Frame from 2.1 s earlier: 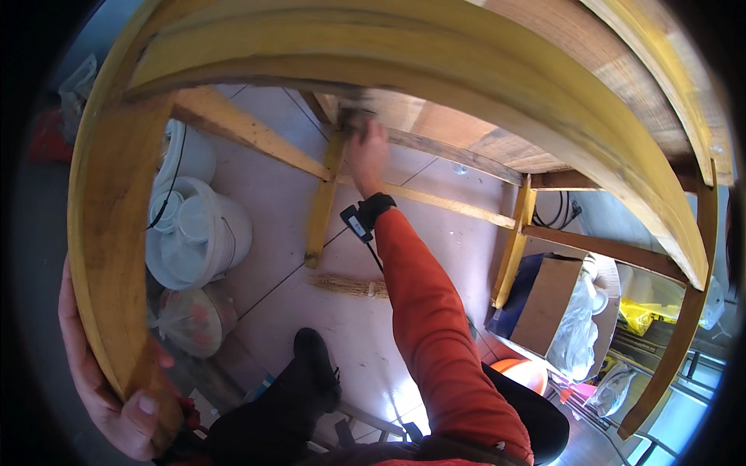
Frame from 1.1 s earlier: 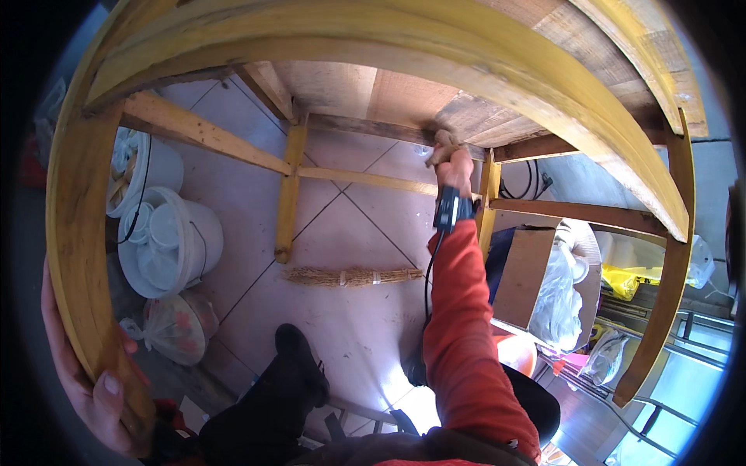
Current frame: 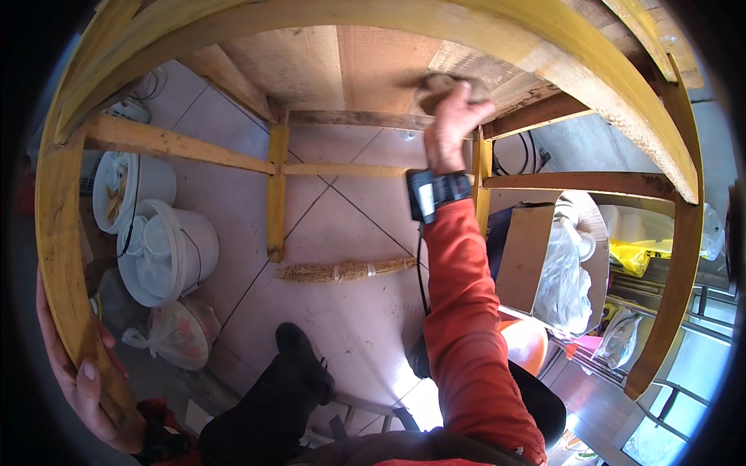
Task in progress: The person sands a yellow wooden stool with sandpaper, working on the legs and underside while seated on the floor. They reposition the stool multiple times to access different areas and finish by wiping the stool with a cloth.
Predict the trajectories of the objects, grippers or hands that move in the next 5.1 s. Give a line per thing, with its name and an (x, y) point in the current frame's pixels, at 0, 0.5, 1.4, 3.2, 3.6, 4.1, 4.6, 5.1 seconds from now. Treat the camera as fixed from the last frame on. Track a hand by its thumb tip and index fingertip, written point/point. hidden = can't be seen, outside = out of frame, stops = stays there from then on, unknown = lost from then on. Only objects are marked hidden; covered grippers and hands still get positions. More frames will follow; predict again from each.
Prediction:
yellow wooden stool: (373, 64) (368, 60) (349, 58) (295, 59) (323, 62) (357, 69) (391, 61) (416, 51)
brown cloth rag: (443, 91) (485, 76) (348, 86) (299, 109) (326, 107) (447, 130) (487, 148) (563, 127)
left hand: (78, 351)/(36, 275) (88, 353)/(45, 269) (87, 352)/(44, 269) (86, 364)/(46, 289) (88, 372)/(47, 293) (86, 347)/(45, 275) (82, 347)/(49, 288) (88, 336)/(57, 245)
right hand: (459, 84)/(476, 88) (502, 71)/(517, 73) (346, 87)/(349, 65) (307, 128)/(300, 119) (326, 123)/(323, 113) (451, 145)/(447, 128) (474, 165)/(486, 152) (566, 105)/(573, 106)

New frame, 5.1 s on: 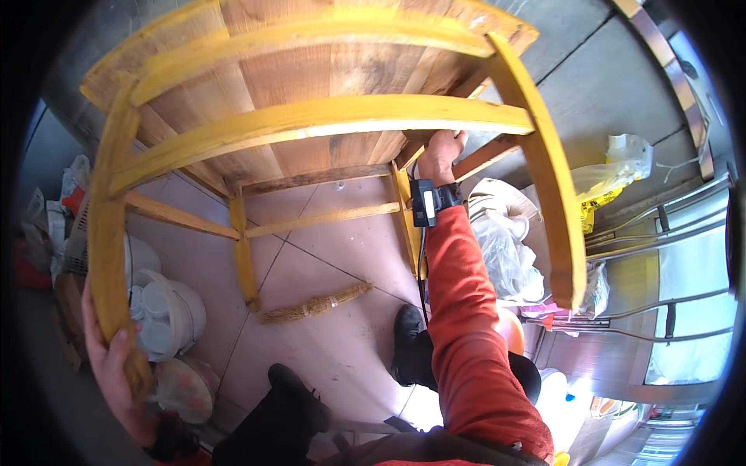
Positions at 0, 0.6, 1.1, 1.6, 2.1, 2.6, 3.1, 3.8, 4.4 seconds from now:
yellow wooden stool: (315, 122) (310, 128) (313, 138) (321, 151) (328, 146) (331, 157) (310, 158) (287, 210) (295, 197)
brown cloth rag: (449, 136) (457, 155) (415, 220) (435, 238) (495, 142) (499, 179) (532, 304) (410, 364) (362, 333)
left hand: (119, 332)/(91, 276) (128, 308)/(108, 256) (125, 288)/(96, 246) (433, 236)/(423, 217) (501, 145)/(502, 134) (494, 152)/(507, 149) (533, 297)/(530, 307) (403, 370)/(407, 333) (118, 363)/(95, 355)
right hand: (445, 118)/(454, 116) (476, 138)/(468, 123) (435, 207)/(418, 195) (524, 256)/(539, 214) (561, 236)/(576, 205) (563, 237)/(576, 207) (562, 231)/(571, 208) (391, 400)/(426, 344) (389, 300)/(345, 313)

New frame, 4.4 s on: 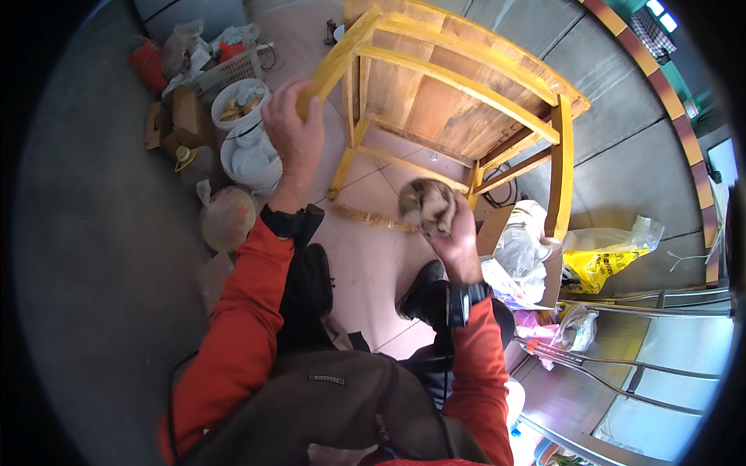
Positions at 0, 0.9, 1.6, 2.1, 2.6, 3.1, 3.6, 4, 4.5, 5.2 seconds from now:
yellow wooden stool: (449, 105) (426, 104) (443, 109) (444, 111) (446, 99) (433, 101) (445, 100) (443, 102) (447, 108) (436, 101)
brown cloth rag: (427, 205) (515, 190) (544, 301) (530, 283) (528, 287) stops
left hand: (314, 101)/(309, 86) (314, 100)/(304, 91) (278, 95)/(262, 88) (271, 90)/(261, 84) (274, 95)/(268, 91) (306, 99)/(321, 102) (350, 98)/(335, 86) (438, 118)/(437, 121) (437, 118)/(432, 110) (332, 104)/(349, 108)
right hand: (454, 188)/(429, 181) (539, 196)/(521, 172) (539, 296)/(546, 296) (512, 278)/(529, 274) (557, 266)/(571, 261) (560, 149)/(571, 137) (447, 63)/(462, 63) (463, 61)/(480, 93) (484, 95)/(495, 108) (456, 78)/(467, 92)

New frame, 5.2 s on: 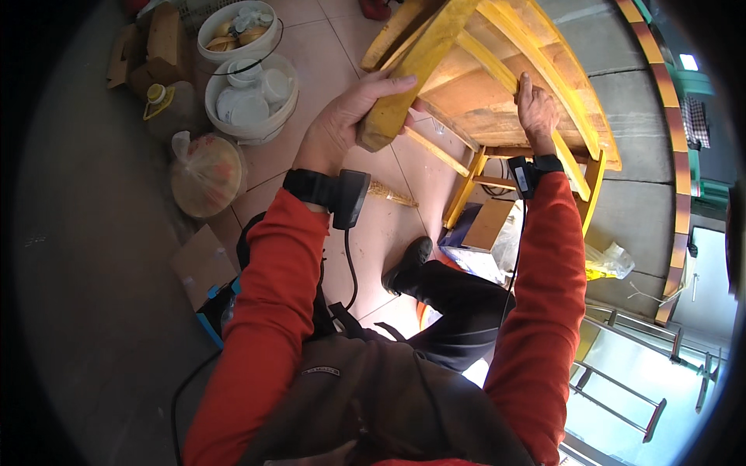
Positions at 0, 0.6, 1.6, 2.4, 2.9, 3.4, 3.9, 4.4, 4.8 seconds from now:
yellow wooden stool: (490, 93) (507, 106) (538, 164) (514, 123) (506, 108) (508, 130) (502, 151) (495, 139) (489, 124)
straw hand broom: (390, 193) (390, 193) (390, 193) (390, 193) (390, 193) (390, 193) (390, 193) (365, 185) (375, 196)
left hand: (413, 80)/(420, 85) (425, 62)/(432, 71) (495, 8)/(602, 101) (343, 155)/(334, 146) (303, 106)/(287, 90) (310, 96)/(294, 73) (358, 110)/(340, 78) (355, 92)/(339, 64) (356, 101)/(331, 74)
right hand: (522, 81)/(521, 94) (548, 70)/(536, 85) (585, 97)/(588, 101) (628, 135)/(616, 136) (635, 152)/(614, 148) (601, 181)/(586, 183) (589, 221)/(585, 220) (399, 206)/(406, 189) (397, 215)/(398, 209)

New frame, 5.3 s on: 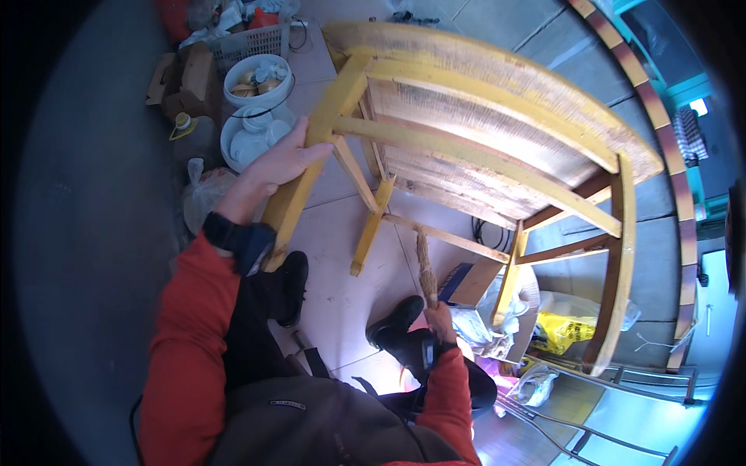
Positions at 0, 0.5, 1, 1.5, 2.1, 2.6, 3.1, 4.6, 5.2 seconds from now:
yellow wooden stool: (466, 169) (467, 168) (472, 173) (472, 171) (474, 172) (481, 174) (480, 176) (477, 174) (483, 180)
straw hand broom: (428, 280) (462, 340) (402, 276) (366, 227) (396, 239) (503, 262) (555, 276) (685, 254) (660, 305)
right hand: (425, 308)/(428, 309) (414, 354)/(430, 340) (404, 300)/(393, 301) (358, 259)/(388, 243) (384, 268)/(414, 257) (470, 273)/(499, 273) (516, 281)/(518, 279) (669, 269)/(676, 234) (641, 311)/(657, 281)

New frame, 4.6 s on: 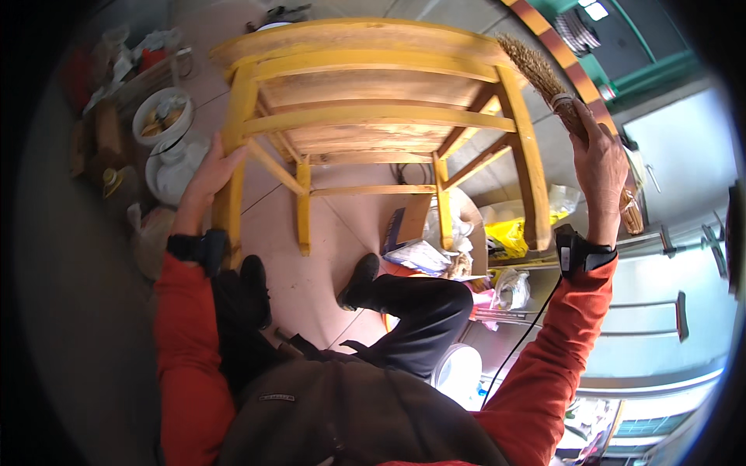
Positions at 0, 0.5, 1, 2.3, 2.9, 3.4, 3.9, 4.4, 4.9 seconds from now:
yellow wooden stool: (373, 122) (381, 126) (376, 122) (366, 129) (367, 137) (369, 138) (375, 133) stops
straw hand broom: (565, 111) (556, 153) (539, 189) (465, 274) (288, 261) (311, 254) (311, 196) (389, 193) (395, 189)
left hand: (244, 145)/(235, 134) (240, 143)/(233, 134) (236, 142)/(231, 138) (231, 141)/(231, 136) (245, 140)/(235, 135) (242, 140)/(232, 134) (234, 145)/(228, 138) (228, 146)/(222, 140) (225, 145)/(219, 140)
right hand: (571, 136)/(565, 106) (562, 178)/(565, 150) (557, 211)/(557, 182) (438, 291)/(448, 277) (304, 292)/(304, 256) (310, 277)/(320, 253) (318, 215)/(321, 201) (380, 202)/(389, 198) (398, 195)/(395, 195)

